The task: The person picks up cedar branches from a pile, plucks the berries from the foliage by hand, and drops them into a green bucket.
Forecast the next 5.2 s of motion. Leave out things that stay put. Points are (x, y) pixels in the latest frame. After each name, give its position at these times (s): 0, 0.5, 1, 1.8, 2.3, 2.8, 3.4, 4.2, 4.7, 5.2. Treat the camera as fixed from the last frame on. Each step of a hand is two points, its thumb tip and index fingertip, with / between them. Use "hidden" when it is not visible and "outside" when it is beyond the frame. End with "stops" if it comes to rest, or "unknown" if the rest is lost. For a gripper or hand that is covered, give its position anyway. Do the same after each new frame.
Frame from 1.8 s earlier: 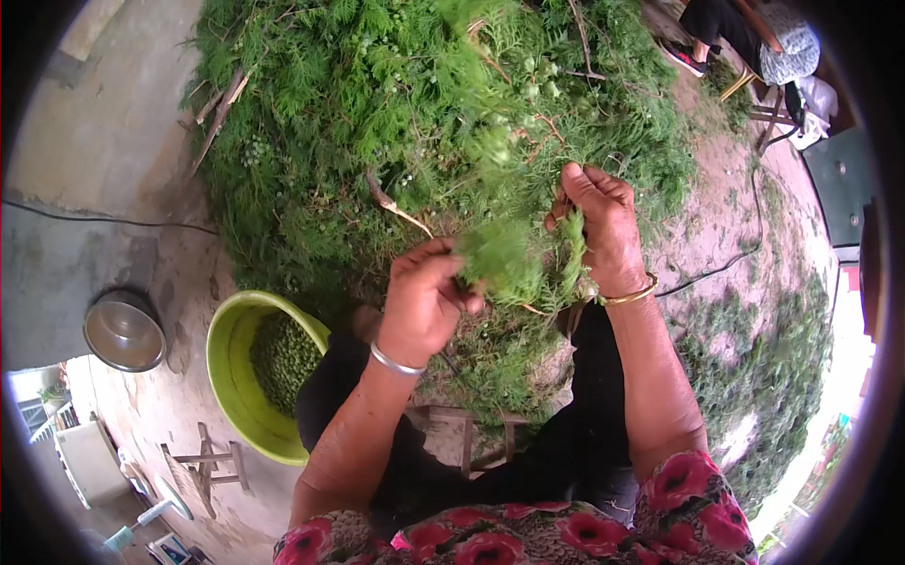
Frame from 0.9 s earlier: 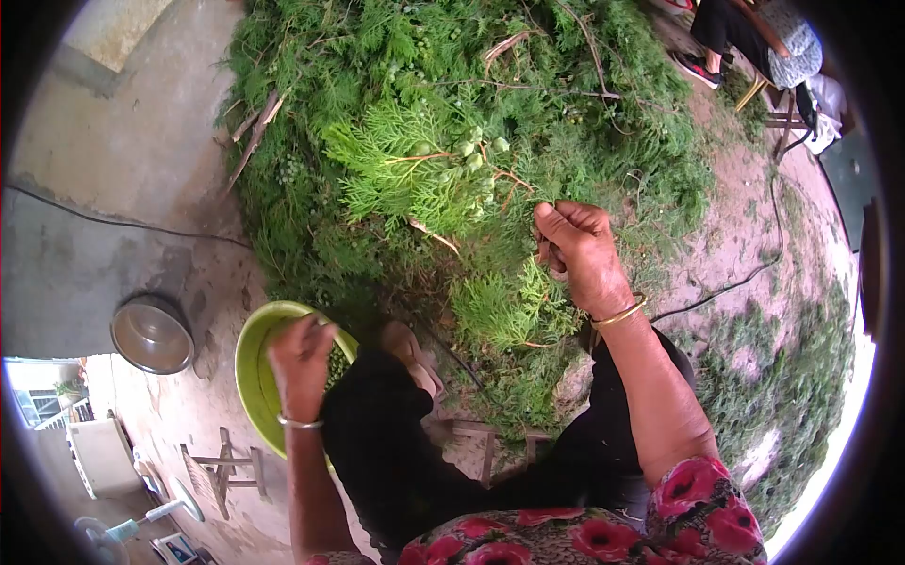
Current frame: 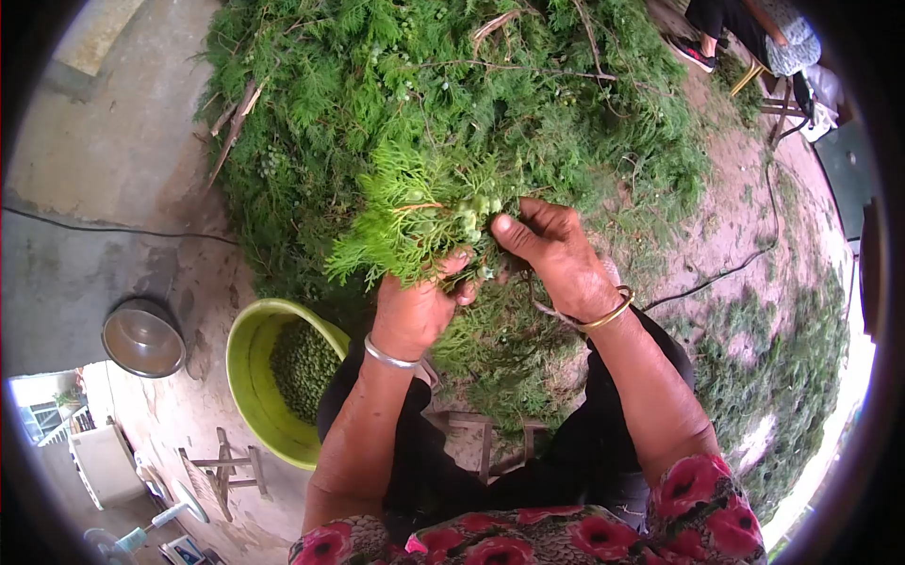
cedar branch with berries: (460, 226) (469, 229) (482, 221) (521, 200) (513, 199) (511, 208) (511, 207) (496, 208) (481, 215) (498, 211)
left hand: (461, 249)/(448, 219) (477, 258)/(487, 253) (472, 240)/(481, 233) (474, 251)/(475, 249) (504, 273)/(502, 267) (517, 272)/(516, 266) (522, 270)/(520, 261) (418, 217)/(455, 232) (489, 229)/(489, 244) (458, 226)/(467, 211)
right hand: (494, 216)/(503, 242) (496, 234)/(520, 249) (507, 227)/(534, 250) (547, 191)/(558, 193) (531, 199)/(541, 203) (527, 204)/(538, 217) (533, 203)/(549, 233) (523, 205)/(542, 234) (505, 232)/(526, 258) (515, 221)/(531, 253)

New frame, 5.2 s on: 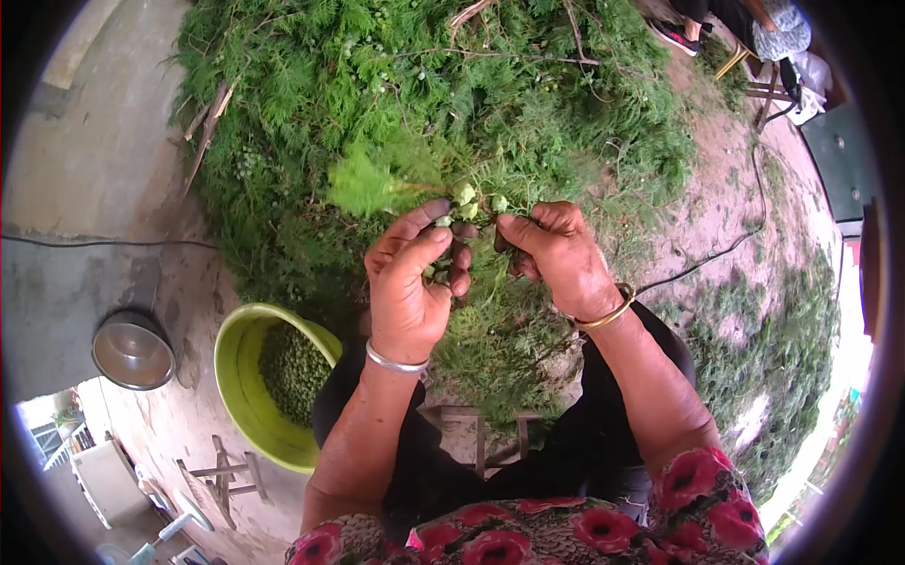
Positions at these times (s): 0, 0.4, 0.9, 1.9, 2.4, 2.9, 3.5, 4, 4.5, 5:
cedar branch with berries: (481, 209) (469, 224) (466, 236) (466, 217) (474, 227) (476, 245) (485, 196) (457, 267) (464, 284) (456, 240)
handful of green cedar berries: (441, 261) (432, 264) (422, 267) (411, 250) (406, 241) (337, 278) (274, 315) hidden hidden hidden
left hand: (439, 228)/(448, 211) (442, 215)/(435, 226) (426, 237)/(422, 232) (457, 225)/(448, 220) (397, 219)/(412, 217) (464, 230)/(458, 237) (264, 303)/(272, 290) (258, 309)/(238, 280) (441, 270)/(442, 254) (278, 218)/(314, 208)
right hand: (499, 218)/(517, 251) (483, 245)/(517, 260) (487, 239)/(525, 263) (489, 242)/(522, 253) (485, 236)/(515, 264) (497, 256)/(510, 263) (518, 216)/(550, 234) (513, 273)/(476, 242) (500, 275)/(482, 263) (495, 237)/(514, 254)

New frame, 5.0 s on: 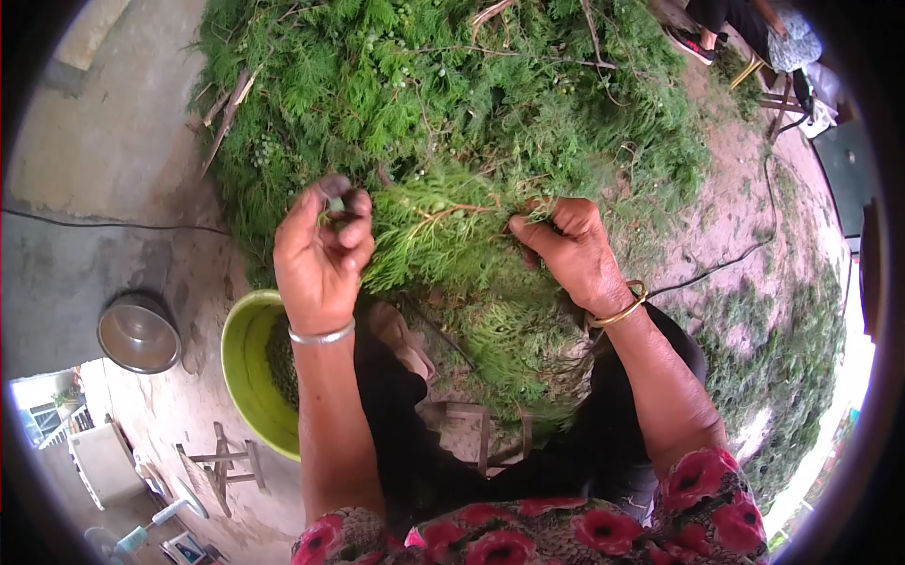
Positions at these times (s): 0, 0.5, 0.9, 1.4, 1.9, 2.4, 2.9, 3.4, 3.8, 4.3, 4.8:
cedar branch with berries: (474, 226) (498, 192) (490, 221) (486, 231) (504, 219) (500, 223) (499, 225) (496, 232) (498, 221) (554, 218) (538, 216)
left hand: (301, 194)/(337, 187) (411, 214)/(411, 206) (431, 221)/(447, 203) (470, 236)/(449, 209) (400, 205)/(400, 193) (436, 220)/(466, 214) (414, 208)/(435, 202) (462, 221)/(461, 208) (390, 197)/(388, 196) (244, 343)/(228, 334) (516, 274)/(534, 269)
right hand: (512, 225)/(530, 243) (530, 194)/(534, 208) (518, 218)/(526, 237) (513, 232)/(521, 245) (536, 218)/(566, 244) (533, 227)/(561, 252) (534, 223)/(574, 248) (525, 235)/(563, 256) (536, 213)/(573, 242) (631, 151)/(632, 184) (618, 158)/(620, 195)

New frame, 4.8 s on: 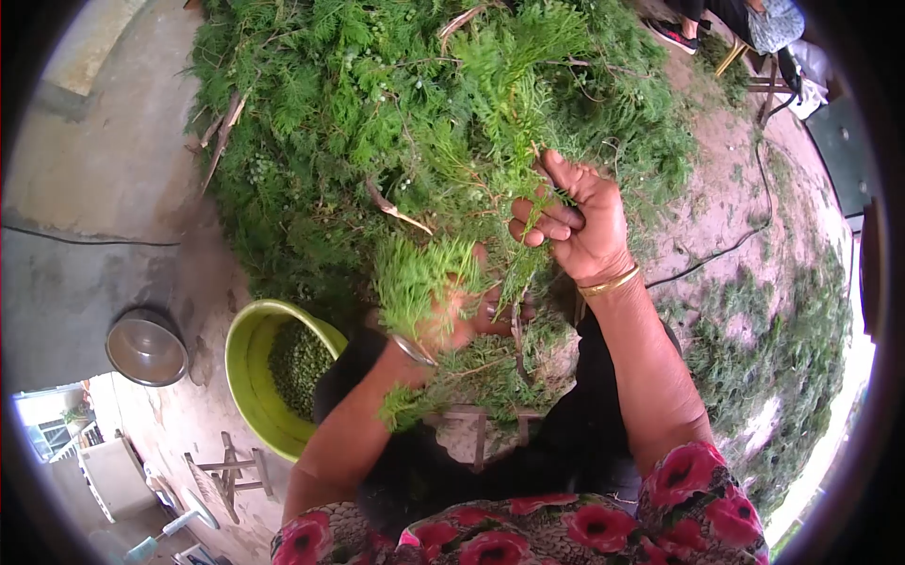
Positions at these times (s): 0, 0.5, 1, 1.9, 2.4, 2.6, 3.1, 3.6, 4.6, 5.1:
cedar branch with berries: (488, 212) (466, 206) (464, 196) (481, 189) (513, 174) (513, 182) (504, 186) (491, 192) (506, 177) (492, 175)
left hand: (474, 269)/(498, 264) (398, 206)/(410, 211) (391, 209)/(384, 213) (420, 215)/(419, 214) (445, 236)/(442, 196) (351, 195)/(367, 186) (422, 231)/(416, 224) (364, 215)/(366, 221) (451, 232)/(455, 217) (482, 247)/(474, 239)
right hand: (555, 148)/(560, 183) (513, 181)/(523, 211) (493, 281)/(483, 263) (512, 216)/(508, 216) (550, 181)/(540, 149) (561, 177)/(541, 146) (538, 190)/(519, 169) (533, 190)/(492, 187) (494, 219)/(500, 203) (484, 216)/(485, 198)

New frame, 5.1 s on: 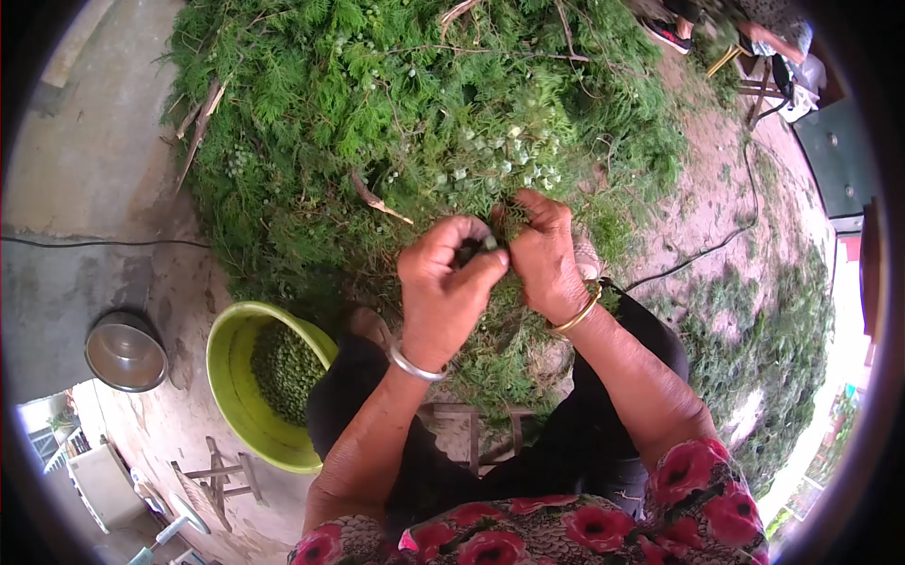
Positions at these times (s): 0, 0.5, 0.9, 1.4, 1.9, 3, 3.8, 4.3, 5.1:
cedar branch with berries: (509, 177) (504, 187) (507, 189) (519, 181) (472, 191) (475, 198) (503, 265) (445, 545) outside
handful of green cedar berries: hidden hidden hidden (435, 238) (406, 258) (436, 290) (393, 376) (220, 496) hidden
left hand: (503, 257)/(494, 247) (464, 245)/(474, 226) (484, 245)/(483, 227) (401, 212)/(442, 208) (388, 212)/(403, 226) (455, 234)/(448, 238) (375, 357)/(396, 342) (202, 497)/(185, 485) outside
right hand: (496, 219)/(496, 199) (498, 206)/(498, 214) (503, 212)/(501, 214) (526, 203)/(520, 207) (492, 198)/(499, 222) (486, 217)/(499, 230) (535, 280)/(544, 300) (483, 558)/(499, 559) outside

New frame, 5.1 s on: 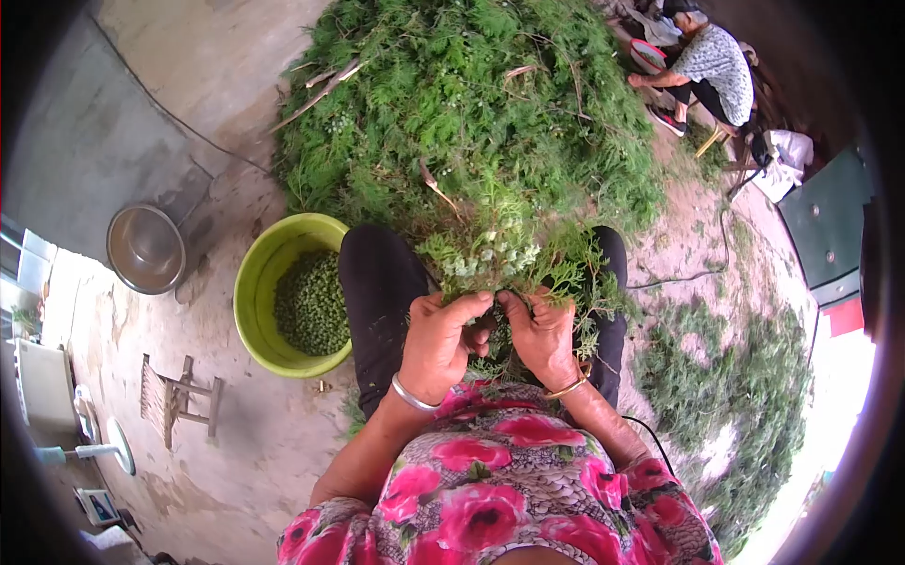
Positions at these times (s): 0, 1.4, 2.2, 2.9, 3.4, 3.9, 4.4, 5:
cedar branch with berries: (509, 268) (528, 263) (525, 262) (517, 284) (509, 278) (494, 277) (486, 277) (495, 273)
left hand: (486, 294)/(486, 303) (455, 290)/(496, 300) (500, 330)/(512, 326) (497, 367)/(493, 352) (308, 282)/(288, 258) (487, 296)/(492, 287) (457, 297)/(455, 290) (470, 285)/(480, 283)
right hand: (508, 296)/(507, 294) (538, 270)/(544, 288) (526, 293)/(531, 282) (513, 301)/(531, 298) (513, 299)/(526, 283) (501, 330)/(499, 292) (537, 335)/(535, 303) (505, 333)/(499, 313)

